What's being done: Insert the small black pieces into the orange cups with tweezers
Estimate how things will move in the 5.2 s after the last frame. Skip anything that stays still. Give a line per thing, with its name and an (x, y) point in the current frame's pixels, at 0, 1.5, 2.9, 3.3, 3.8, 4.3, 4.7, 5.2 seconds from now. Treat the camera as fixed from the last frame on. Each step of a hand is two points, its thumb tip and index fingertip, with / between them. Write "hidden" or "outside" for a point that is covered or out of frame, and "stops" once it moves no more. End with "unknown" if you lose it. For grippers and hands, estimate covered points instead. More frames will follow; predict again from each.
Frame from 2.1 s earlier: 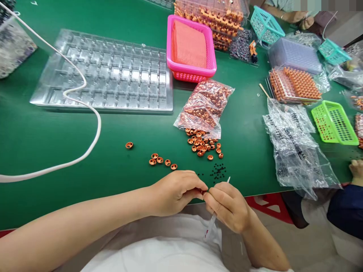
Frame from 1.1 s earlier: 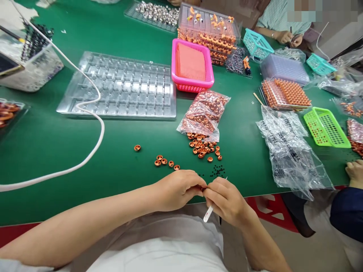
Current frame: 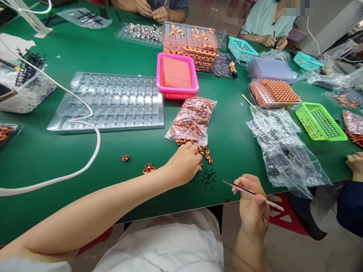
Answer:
metal tweezers: (252, 195) (231, 194) (228, 193) (228, 194) (216, 192) (214, 192) (212, 195) (211, 198)
left hand: (200, 166)/(198, 162) (184, 178)/(190, 179) stops
right hand: (260, 197)/(240, 182) (221, 191)/(221, 187) (217, 189)/(216, 186) (216, 189)/(215, 187) (205, 189)/(202, 186) (203, 190)/(200, 185) (202, 192)/(197, 186) (201, 193)/(196, 188)

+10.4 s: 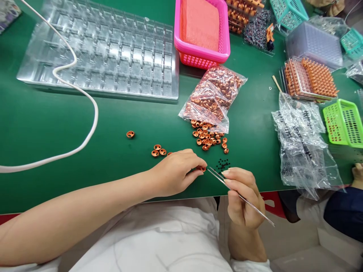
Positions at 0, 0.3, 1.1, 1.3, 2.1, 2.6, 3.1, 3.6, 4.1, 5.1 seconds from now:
metal tweezers: (240, 196) (227, 205) (218, 201) (218, 202) (233, 207) (219, 205) (219, 207) (217, 206) (226, 196) (237, 195)
orange cup: (202, 168) (205, 176) (204, 182) (206, 182) (208, 182) (206, 184) (206, 185) (206, 185) (186, 157) (176, 152)
left hand: (201, 170)/(205, 171) (204, 175)/(209, 177) (207, 180)/(209, 184) (206, 181)/(210, 185) (206, 181)/(211, 184) (207, 183)/(211, 188) (207, 184)/(211, 190) (206, 183)/(209, 191) (184, 156)/(188, 160) (197, 140)/(198, 143)
right hand: (230, 190)/(226, 184) (219, 186)/(212, 180) (214, 194)/(203, 188) (213, 193)/(203, 188) (217, 189)/(214, 186) (214, 195)/(205, 189) (215, 197)/(204, 192) (209, 193)/(202, 191) (215, 182)/(213, 183) (228, 183)/(228, 178)

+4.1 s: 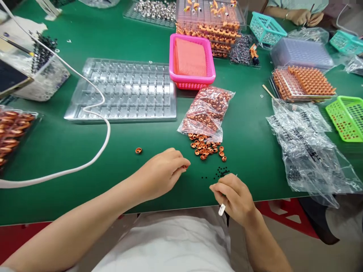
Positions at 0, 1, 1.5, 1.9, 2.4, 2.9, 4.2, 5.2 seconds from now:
metal tweezers: (225, 202) (236, 201) (251, 193) (260, 193) (254, 199) (241, 193) (239, 193) (231, 194)
orange cup: (185, 166) (176, 163) (172, 161) stops
orange cup: hidden (198, 150) (200, 174) stops
left hand: (183, 166)/(188, 169) (196, 151)/(197, 153) (196, 174)/(199, 175) stops
right hand: (215, 189)/(211, 189) (227, 190)/(224, 184) (244, 188)/(236, 180) (254, 188)/(245, 184) (237, 192)/(239, 188) (226, 186)/(225, 184) (225, 186)/(223, 182) (214, 186)/(213, 183)

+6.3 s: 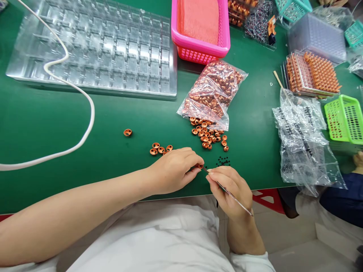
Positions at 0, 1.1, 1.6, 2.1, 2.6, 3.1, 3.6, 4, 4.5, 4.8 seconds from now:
metal tweezers: (228, 192) (220, 195) (216, 197) (216, 201) (216, 201) (219, 200) (220, 200) (217, 201) stops
orange cup: (200, 166) (203, 170) (204, 178) (204, 180) (205, 181) (207, 180) (207, 179) (205, 181) stops
left hand: (199, 166)/(202, 168) (202, 170)/(204, 173) (206, 178)/(205, 178) (207, 180)/(207, 182) (205, 179)/(207, 185) (205, 177)/(208, 181) (206, 178)/(208, 182) (206, 180)/(208, 185) stops
right hand: (210, 180)/(208, 176) (221, 181)/(215, 172) (214, 188)/(204, 182) (215, 193)/(204, 185) (212, 190)/(203, 186) (211, 186)/(205, 183) (214, 189)/(207, 184) (216, 194)/(204, 187) (212, 193)/(203, 191) (212, 192)/(203, 187)

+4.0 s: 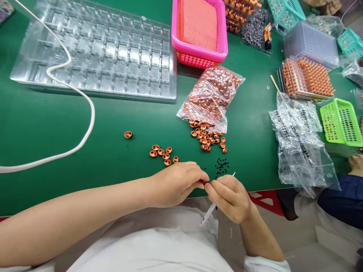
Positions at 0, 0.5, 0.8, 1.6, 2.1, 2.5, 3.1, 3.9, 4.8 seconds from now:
metal tweezers: (216, 202) (215, 206) (215, 205) (214, 205) (250, 200) (247, 200) (233, 200) (251, 192) (271, 196)
orange cup: (204, 183) (203, 184) (204, 184) (203, 184) (207, 183) (207, 183) (196, 167) hidden hidden
left hand: (205, 181)/(207, 186) (205, 182)/(207, 188) (204, 182)/(206, 188) (204, 183)/(205, 190) (206, 183)/(209, 185) (206, 183)/(209, 185) (194, 169)/(196, 171) (215, 147)/(215, 150) (209, 164)/(211, 165)
right hand: (215, 195)/(203, 188) (211, 195)/(202, 193) (211, 194)/(202, 189) (206, 192)/(201, 192) (226, 183)/(228, 184) (226, 185)/(227, 186) (219, 187)/(220, 184) (241, 184)/(243, 183) (270, 199)/(252, 184)

